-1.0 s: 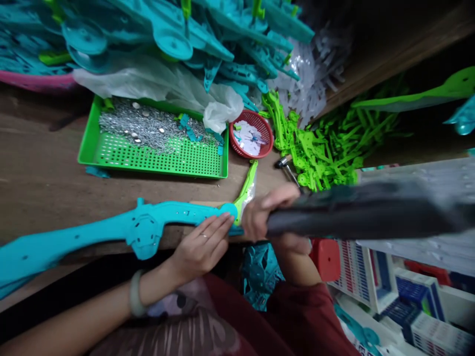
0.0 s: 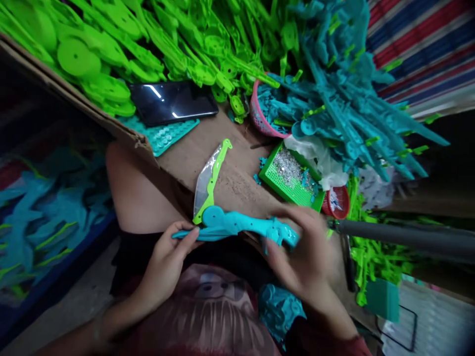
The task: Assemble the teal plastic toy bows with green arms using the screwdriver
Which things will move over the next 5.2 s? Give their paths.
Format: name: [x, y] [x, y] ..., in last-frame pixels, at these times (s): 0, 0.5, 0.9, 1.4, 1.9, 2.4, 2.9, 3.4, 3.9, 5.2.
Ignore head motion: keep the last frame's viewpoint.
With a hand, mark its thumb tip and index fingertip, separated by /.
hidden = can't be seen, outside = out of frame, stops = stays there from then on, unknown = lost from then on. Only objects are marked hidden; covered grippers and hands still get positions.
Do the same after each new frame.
teal toy bow with green arms: [276, 233] [270, 225] [275, 222] [274, 220] [274, 221] [277, 223] [288, 236] [288, 238] [288, 234] [283, 239]
left hand: [196, 230]/[191, 232] [207, 244]/[213, 237] [216, 243]/[217, 233] [215, 240]/[220, 228] [219, 236]/[218, 222] [209, 230]/[210, 219] [222, 233]/[224, 221] [228, 230]/[225, 220] [224, 223]/[218, 219] [218, 229]/[210, 221]

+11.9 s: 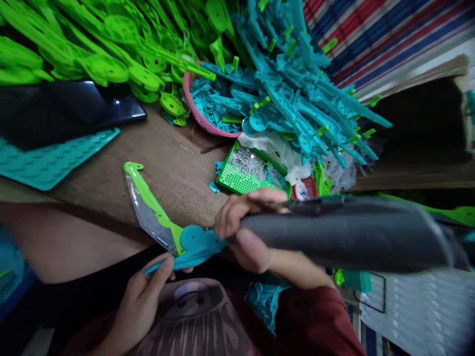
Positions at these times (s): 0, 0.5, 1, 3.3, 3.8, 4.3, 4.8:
teal toy bow with green arms: [249, 244] [253, 240] [255, 246] [245, 249] [253, 233] [235, 217] [222, 220]
gray electric screwdriver: hidden hidden [292, 148] hidden [393, 268] [414, 220] [406, 195]
left hand: [173, 256]/[177, 270] [171, 259]/[177, 267] [171, 258]/[174, 267] [171, 250]/[168, 255] [169, 244]/[159, 247] [274, 253]/[277, 236] [285, 247]/[267, 223]

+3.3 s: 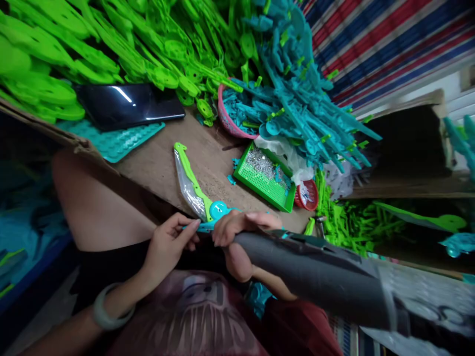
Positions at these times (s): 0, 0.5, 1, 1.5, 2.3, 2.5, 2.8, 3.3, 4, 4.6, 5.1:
teal toy bow with green arms: [256, 237] [261, 227] [245, 211] [235, 212] [266, 242] [272, 245] [236, 208] [239, 227] [235, 232] [249, 235] [249, 235]
gray electric screwdriver: [312, 269] [383, 222] [403, 208] [396, 186] stops
small black-handled hammer: [322, 232] [322, 232] [322, 232] [334, 240] [350, 252] [350, 252] [350, 252] [332, 237] [324, 278] [325, 272] [267, 234]
left hand: [202, 222]/[197, 228] [197, 220]/[187, 223] [283, 241]/[285, 227] [293, 237]/[276, 216] unknown

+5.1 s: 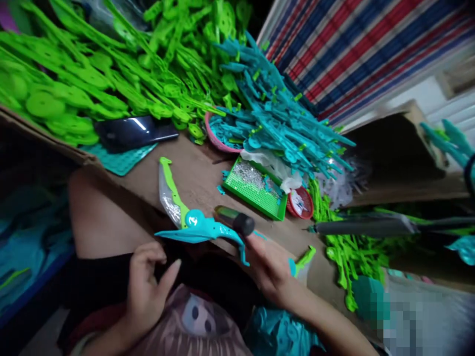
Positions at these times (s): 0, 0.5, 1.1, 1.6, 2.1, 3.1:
teal toy bow with green arms: [241, 247] [247, 244] [239, 242] [251, 238] [230, 240] [230, 242]
small black-handled hammer: [246, 235] [187, 174] [200, 173] stops
left hand: [178, 255]/[167, 254] [166, 225]/[174, 230] [248, 240]/[251, 227] [263, 244]/[246, 232] [259, 249]/[267, 228] [266, 251]/[267, 239]
right hand: [248, 255]/[242, 231] [192, 180]/[183, 163] [287, 208]/[275, 208] unknown

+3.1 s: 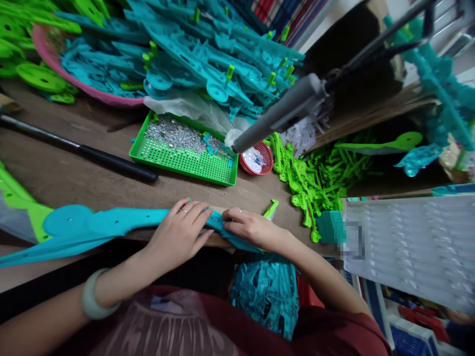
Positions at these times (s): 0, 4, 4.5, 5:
teal toy bow with green arms: [189, 223] hidden hidden outside
right hand: [228, 231]/[226, 228] [1, 237]/outside [3, 237]/outside outside

